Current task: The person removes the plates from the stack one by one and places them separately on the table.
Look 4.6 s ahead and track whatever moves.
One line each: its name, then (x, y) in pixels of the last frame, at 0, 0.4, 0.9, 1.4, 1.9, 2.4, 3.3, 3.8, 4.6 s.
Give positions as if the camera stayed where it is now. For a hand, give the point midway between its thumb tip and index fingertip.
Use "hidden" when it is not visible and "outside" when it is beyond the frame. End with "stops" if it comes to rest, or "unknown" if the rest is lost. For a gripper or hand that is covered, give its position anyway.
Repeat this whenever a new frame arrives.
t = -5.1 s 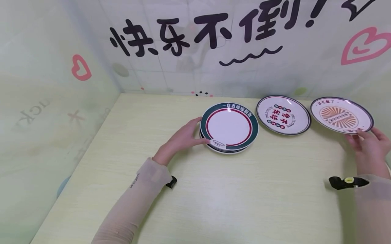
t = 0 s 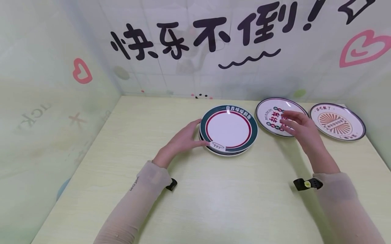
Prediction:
teal-rimmed plate with red ring: (229, 128) (229, 128) (228, 128) (227, 128) (224, 130) (220, 129) (208, 121) (199, 115) (184, 111)
right hand: (279, 116) (268, 119) (261, 122) (256, 125) (248, 127) (244, 129) stops

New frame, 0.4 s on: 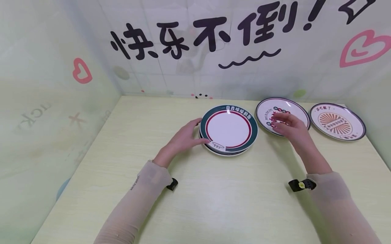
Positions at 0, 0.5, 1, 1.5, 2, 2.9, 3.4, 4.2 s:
teal-rimmed plate with red ring: (229, 128) (228, 128) (227, 128) (224, 130) (220, 129) (208, 121) (199, 115) (184, 111)
left hand: (200, 129) (199, 125) (196, 124) (193, 123) (189, 122) (177, 118) (167, 115) (154, 115)
right hand: (268, 119) (261, 122) (256, 125) (248, 127) (244, 129) stops

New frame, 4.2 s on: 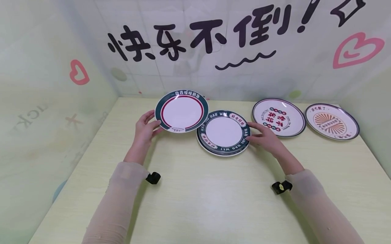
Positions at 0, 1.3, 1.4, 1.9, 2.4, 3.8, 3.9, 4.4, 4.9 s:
left hand: (152, 116) (149, 117) (149, 118) (152, 118) (153, 119) (154, 112) (156, 112) (164, 113) (170, 115)

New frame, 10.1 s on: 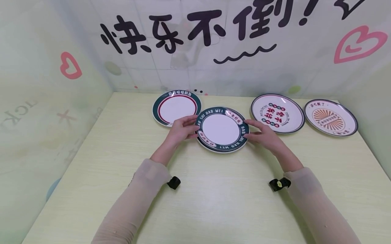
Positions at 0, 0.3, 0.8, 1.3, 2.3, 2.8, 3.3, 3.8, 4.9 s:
teal-rimmed plate with HAO SHI HAO WEI lettering: (222, 128) (221, 127) (219, 128) (219, 127) (211, 122) (207, 120) (199, 117) (187, 114) (160, 109)
left hand: (193, 121) (192, 121) (190, 121) (189, 120) (182, 116) (178, 115) (169, 112) (157, 111) (130, 110)

